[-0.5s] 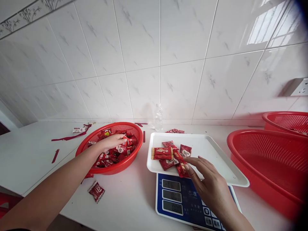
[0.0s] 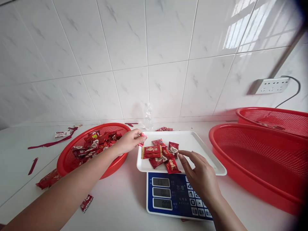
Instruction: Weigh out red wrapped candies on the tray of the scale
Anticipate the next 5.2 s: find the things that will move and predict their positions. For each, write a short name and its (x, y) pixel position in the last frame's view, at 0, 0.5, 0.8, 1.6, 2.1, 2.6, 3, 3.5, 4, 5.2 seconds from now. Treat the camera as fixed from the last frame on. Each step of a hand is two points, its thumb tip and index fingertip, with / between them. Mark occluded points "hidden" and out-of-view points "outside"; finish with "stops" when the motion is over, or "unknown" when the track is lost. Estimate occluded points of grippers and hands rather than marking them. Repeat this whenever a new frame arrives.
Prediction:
red candy with gold lettering: (172, 166) (172, 166) (172, 166) (176, 164) (251, 151) (263, 172) (263, 172) hidden hidden hidden
dark red candy with white label: (173, 149) (173, 149) (173, 149) (173, 149) (173, 149) (173, 149) (176, 149) (251, 154) (268, 176) (268, 176)
small red candy: (142, 138) hidden hidden hidden hidden hidden hidden hidden hidden (178, 158)
left hand: (146, 137)/(144, 139) (177, 153)/(177, 148) (171, 147)/(173, 146) (132, 164)/(137, 161) (133, 172)/(139, 169) (135, 170)/(141, 170) (137, 172)/(143, 172) (137, 174)/(143, 174) (138, 169)/(143, 170) (138, 171)/(143, 171)
right hand: (180, 155)/(177, 154) (180, 153)/(177, 151) (182, 154)/(178, 150) (172, 166)/(173, 163) (251, 156)/(248, 152) (169, 156)/(164, 144) (184, 153)/(174, 153) (250, 152)/(243, 147) (163, 170)/(151, 145) (172, 148)/(171, 146)

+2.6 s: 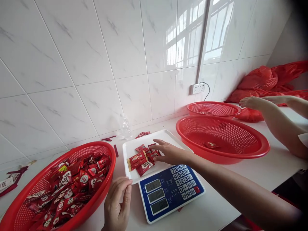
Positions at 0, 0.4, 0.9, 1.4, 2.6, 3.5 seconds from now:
dark red candy with white label: (154, 150) (158, 150) (202, 135) (213, 147) (213, 147) hidden
small red candy: hidden hidden hidden hidden (162, 157) (180, 133)
right hand: (154, 159)/(148, 149) (165, 151)/(157, 154) (202, 134)/(197, 133) (152, 174)/(136, 154) (155, 151)/(153, 149) (181, 135)/(182, 138)

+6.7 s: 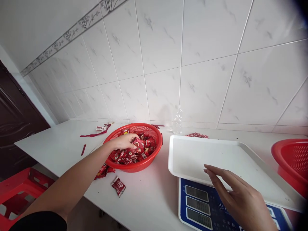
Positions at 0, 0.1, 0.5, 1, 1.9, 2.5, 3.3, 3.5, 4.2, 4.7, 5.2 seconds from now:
bunch of red wrapped candies: (137, 144) (137, 144) (169, 145) (209, 160) (196, 159) (197, 161) stops
handful of red candy packets: hidden hidden hidden hidden hidden hidden hidden (146, 142) (147, 128) (192, 146) (193, 148)
left hand: (136, 149)/(139, 143) (136, 148)/(139, 142) (171, 145)/(170, 136) (201, 148)/(203, 150) (189, 153)/(188, 143) (145, 163)/(152, 151) (152, 153)/(150, 154) (150, 144)/(150, 140) (151, 130)/(149, 124) (196, 143)/(191, 134) (198, 147)/(194, 139)
right hand: (210, 175)/(205, 168) (210, 175)/(205, 168) (208, 172)/(203, 163) (220, 167)/(217, 164) (210, 170)/(205, 165) (209, 171)/(205, 162) (209, 170)/(206, 163) (209, 171)/(205, 163) (211, 169)/(205, 162) (207, 170)/(202, 160) (210, 170)/(203, 163)

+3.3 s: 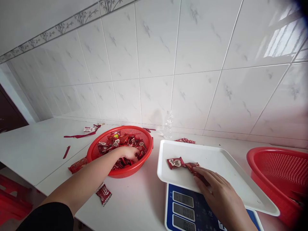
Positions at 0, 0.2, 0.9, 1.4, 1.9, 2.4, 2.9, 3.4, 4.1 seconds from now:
bunch of red wrapped candies: (183, 165) (183, 165) (183, 165) (183, 165) (183, 165) (183, 165) (183, 165) (183, 165) (194, 174)
handful of red candy packets: hidden (137, 146) (138, 132) (179, 152) (180, 154) (177, 143) (185, 155) (185, 156) (186, 158)
left hand: (141, 158)/(140, 158) (140, 148)/(140, 144) (142, 134)/(141, 128) (185, 148)/(180, 139) (186, 152)/(182, 145) (183, 142)/(177, 134) (190, 155)/(190, 146) (185, 157)/(188, 151) (195, 172)/(192, 155)
right hand: (195, 176)/(192, 168) (195, 176)/(192, 168) (197, 175)/(192, 168) (194, 175)/(189, 166) (196, 176)/(190, 168) (199, 173)/(193, 170) (202, 172)/(196, 167) (203, 174)/(194, 167) (206, 174)/(194, 167)

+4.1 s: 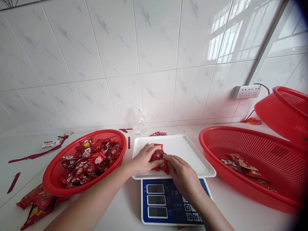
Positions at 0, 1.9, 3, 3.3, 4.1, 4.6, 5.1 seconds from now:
right hand: (170, 162)/(162, 159) (167, 163)/(164, 159) (169, 161)/(164, 158) (169, 161)/(163, 158) (161, 163)/(160, 157) (183, 197)/(163, 178) (157, 182)/(167, 194)

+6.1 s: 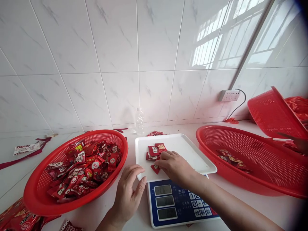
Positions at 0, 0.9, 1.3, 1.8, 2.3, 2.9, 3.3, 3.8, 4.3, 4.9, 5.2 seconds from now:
bunch of red wrapped candies: (157, 167) (166, 164) (164, 165) (159, 167) (156, 163) (167, 165) (168, 164) (171, 162) (180, 156) hidden hidden
left hand: (143, 176)/(146, 171) (142, 175)/(145, 172) (142, 175)/(145, 173) (144, 175)/(147, 174) (147, 181)/(151, 175) (146, 180)/(150, 175) (146, 179)/(149, 175) stops
right hand: (161, 164)/(155, 167) (181, 160)/(174, 157) (175, 167)/(171, 169) (154, 162)/(151, 149) (153, 166)/(147, 161) (160, 165)/(155, 150) (168, 164)/(162, 148) (173, 169)/(165, 151) (180, 158)/(172, 149) (215, 146)/(209, 139) (178, 157)/(171, 145)

